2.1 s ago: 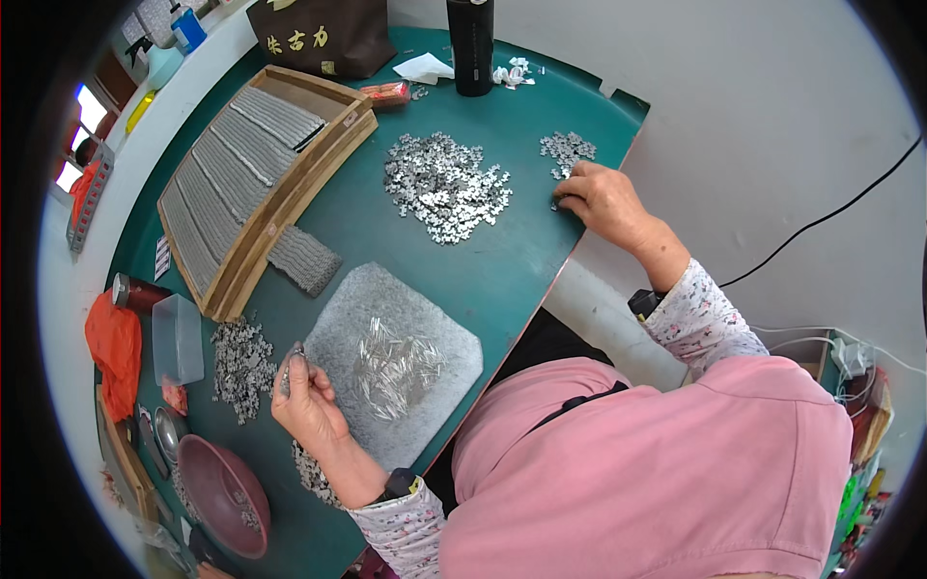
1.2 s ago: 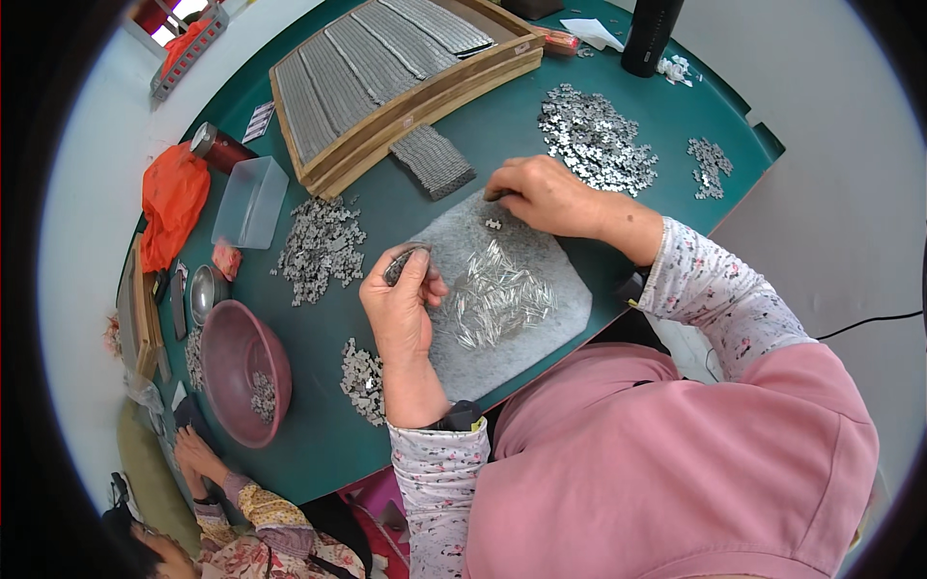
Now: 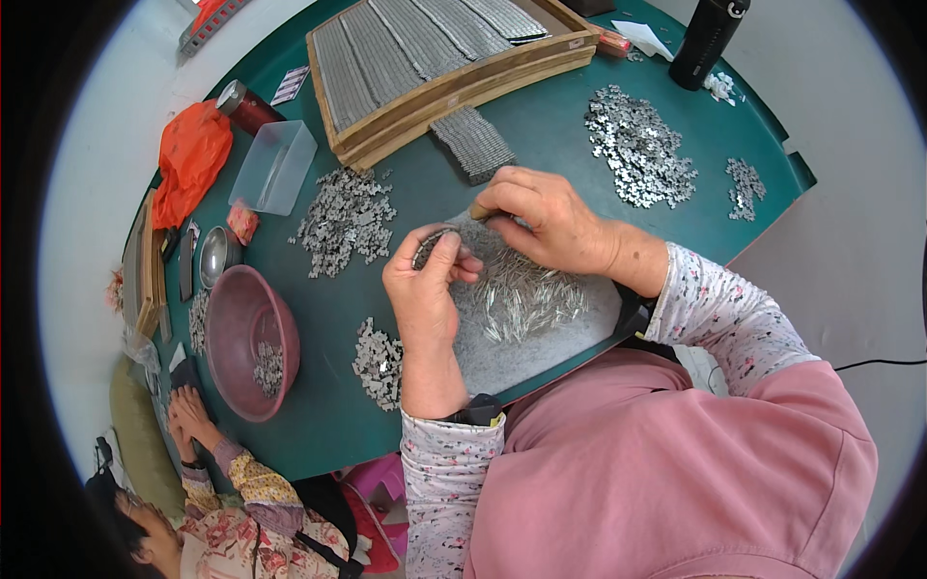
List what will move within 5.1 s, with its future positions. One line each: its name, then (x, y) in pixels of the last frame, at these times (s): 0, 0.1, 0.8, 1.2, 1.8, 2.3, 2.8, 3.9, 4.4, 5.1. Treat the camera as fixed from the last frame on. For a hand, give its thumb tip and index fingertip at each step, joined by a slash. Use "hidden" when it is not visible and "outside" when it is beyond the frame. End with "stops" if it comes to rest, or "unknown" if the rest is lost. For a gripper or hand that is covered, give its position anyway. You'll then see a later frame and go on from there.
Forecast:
long metal watch band section: (427, 246) (418, 247) (432, 244) (431, 247) (378, 250) (381, 251) (395, 248) (433, 247) stops
left hand: (452, 234)/(452, 226) (441, 234)/(441, 228) (455, 233)/(456, 227) (454, 238)/(455, 232) (397, 233)/(394, 228) (402, 231)/(400, 226) (415, 231)/(413, 225) (456, 240)/(457, 231) (458, 242)/(461, 234) (456, 233)/(458, 234)
right hand: (498, 225)/(489, 209) (509, 219)/(497, 212) (475, 234)/(459, 215) (471, 232)/(458, 210) (483, 293)/(475, 288) (489, 256)/(480, 248) (474, 274)/(468, 265) (464, 223)/(469, 218) (471, 242)/(462, 222) (479, 253)/(470, 228)

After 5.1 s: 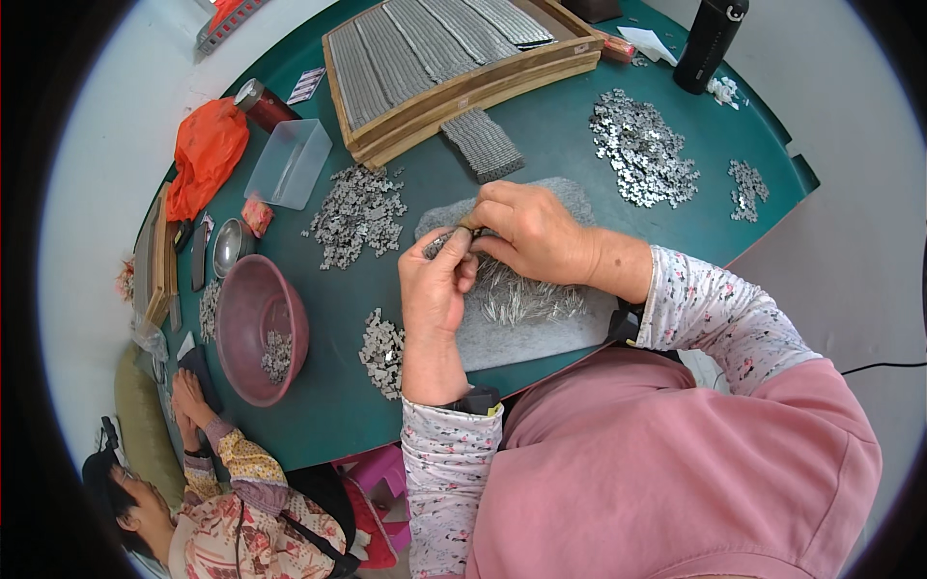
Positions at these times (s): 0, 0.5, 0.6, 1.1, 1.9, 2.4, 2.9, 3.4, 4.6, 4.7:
long metal watch band section: (439, 243) (436, 254) (439, 260) (491, 196) (490, 181) (501, 172) stops
short metal watch band section: hidden hidden hidden hidden hidden hidden hidden (346, 288) (397, 238) (399, 237)
left hand: (463, 228)/(466, 229) (457, 239)/(460, 242) (460, 246)/(464, 247) (498, 200)/(503, 198) (471, 191)/(449, 193) (339, 275)/(345, 287) (344, 285)/(355, 292) (351, 282)/(356, 280) (398, 241)/(395, 228) (402, 240)/(397, 227)
right hand: (485, 247)/(476, 223) (532, 225)/(527, 215) (532, 228)/(524, 217) (519, 194)/(517, 183) (518, 175)/(526, 155) (449, 295)/(447, 285) (435, 331)/(425, 322) (425, 323)/(413, 312) (414, 213)/(410, 203) (413, 210)/(411, 200)

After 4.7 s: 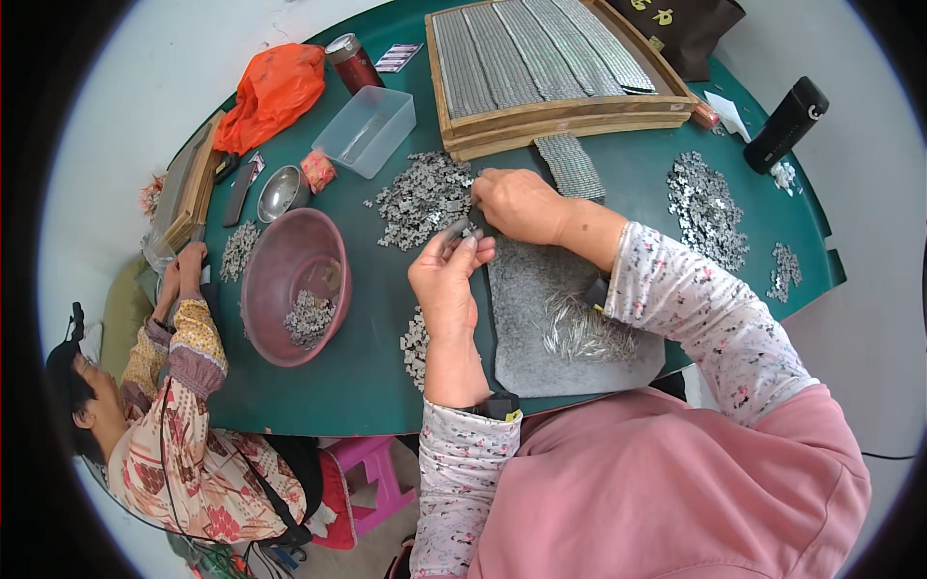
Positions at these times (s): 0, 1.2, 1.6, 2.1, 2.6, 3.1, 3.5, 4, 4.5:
short metal watch band section: (466, 233) (490, 245) (493, 241) (498, 242) (499, 242) (498, 240) (493, 238) (437, 235) (477, 234)
left hand: (469, 237)/(465, 223) (485, 245)/(483, 238) (491, 244)/(483, 231) (495, 246)/(488, 230) (496, 247)/(488, 229) (498, 244)/(493, 236) (489, 238)/(489, 237) (442, 229)/(444, 229) (479, 233)/(480, 233)
right hand: (485, 211)/(484, 201) (505, 240)/(499, 232) (505, 234)/(498, 223) (510, 233)/(505, 222) (516, 238)/(509, 227) (515, 239)/(510, 227) (505, 236)/(500, 226) (480, 206)/(481, 193) (499, 243)/(491, 228)

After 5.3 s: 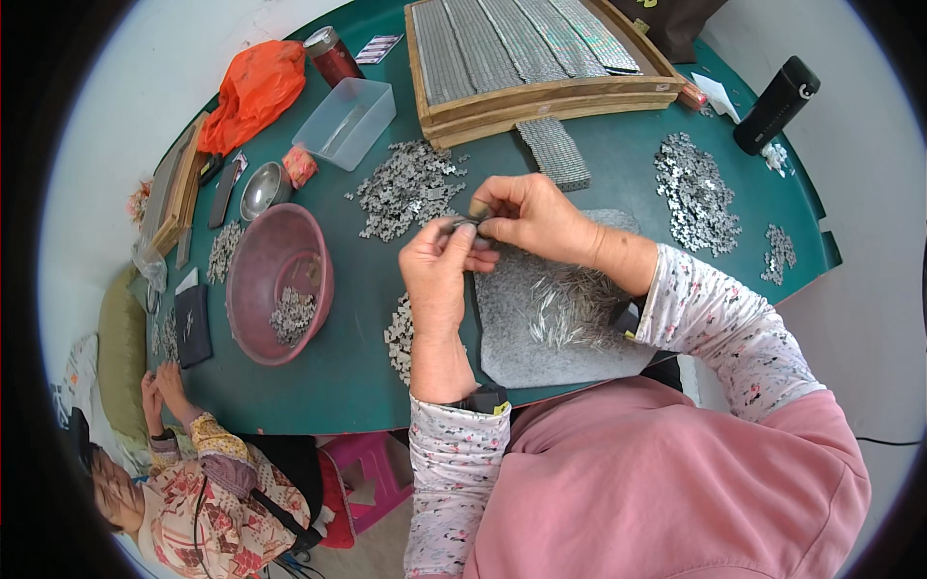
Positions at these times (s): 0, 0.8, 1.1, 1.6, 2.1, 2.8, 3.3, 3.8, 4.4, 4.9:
short metal watch band section: (468, 224) (376, 237) (375, 238) (376, 236) (430, 223) (484, 225) (473, 229) (497, 233) stops
small silver watch link: hidden hidden hidden hidden (452, 212) (500, 228) hidden hidden hidden hidden
left hand: (472, 224)/(474, 222) (369, 233)/(373, 233) (368, 234)/(374, 234) (369, 232)/(374, 233) (434, 221)/(435, 220) (482, 225)/(489, 225) (481, 225)/(486, 224) (506, 233)/(508, 227) unknown
right hand: (487, 223)/(480, 210) (455, 208)/(449, 199) (440, 238)/(438, 229) (438, 250)/(432, 244) (460, 218)/(458, 204) (513, 229)/(507, 220) (544, 282)/(540, 272) (529, 215)/(534, 210) (524, 225)/(528, 219) (524, 233)/(527, 219)

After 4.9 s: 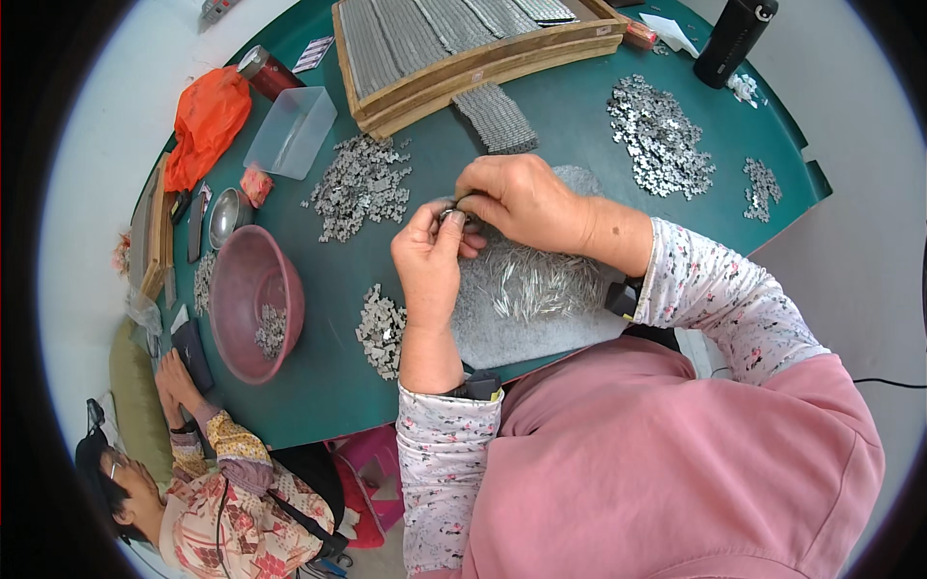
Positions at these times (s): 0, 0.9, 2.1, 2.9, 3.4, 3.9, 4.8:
left hand: (459, 213)/(465, 206) (433, 209)/(437, 204) (453, 211)/(458, 203) (461, 223)/(466, 217) (466, 222)/(472, 220) (441, 216)/(446, 211) (447, 213)/(455, 203)

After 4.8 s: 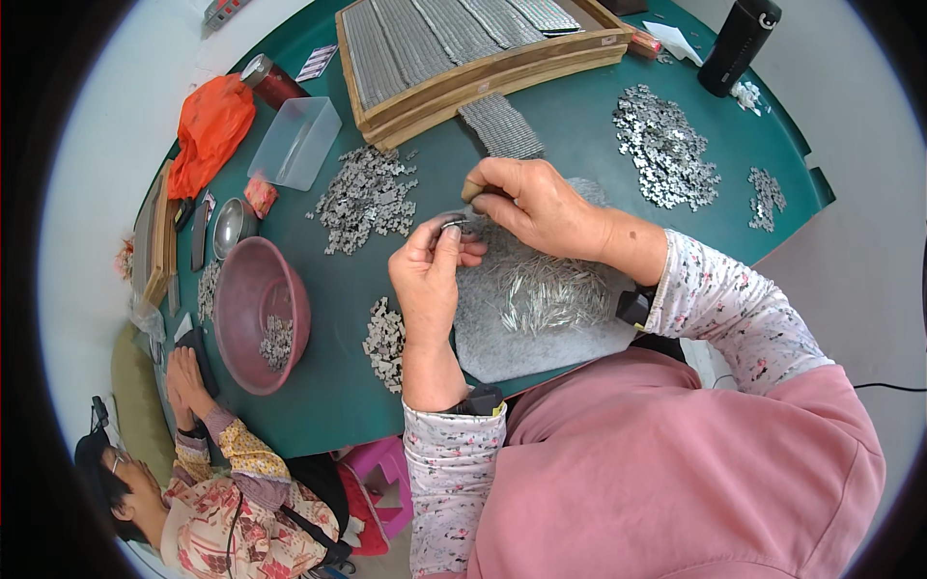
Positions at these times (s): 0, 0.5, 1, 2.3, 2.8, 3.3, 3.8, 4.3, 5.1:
short metal watch band section: (452, 221) (456, 228) (450, 236) (379, 229) (381, 230) (411, 225) (403, 228) (443, 228) (463, 232)
small silver watch link: hidden hidden hidden hidden (399, 201) (423, 214) hidden hidden hidden
left hand: (454, 225)/(462, 215) (462, 227)/(472, 218) (464, 229)/(473, 227) (351, 228)/(378, 231) (386, 224)/(389, 223) (414, 220)/(418, 217) (410, 222)/(417, 220) (453, 226)/(458, 219) (473, 233)/(475, 221)
right hand: (483, 204)/(475, 192) (464, 214)/(460, 208) (469, 222)/(464, 212) (417, 210)/(409, 204) (413, 206)/(410, 194) (434, 213)/(427, 202) (501, 264)/(496, 257) (493, 210)/(480, 203) (489, 225)/(480, 211)

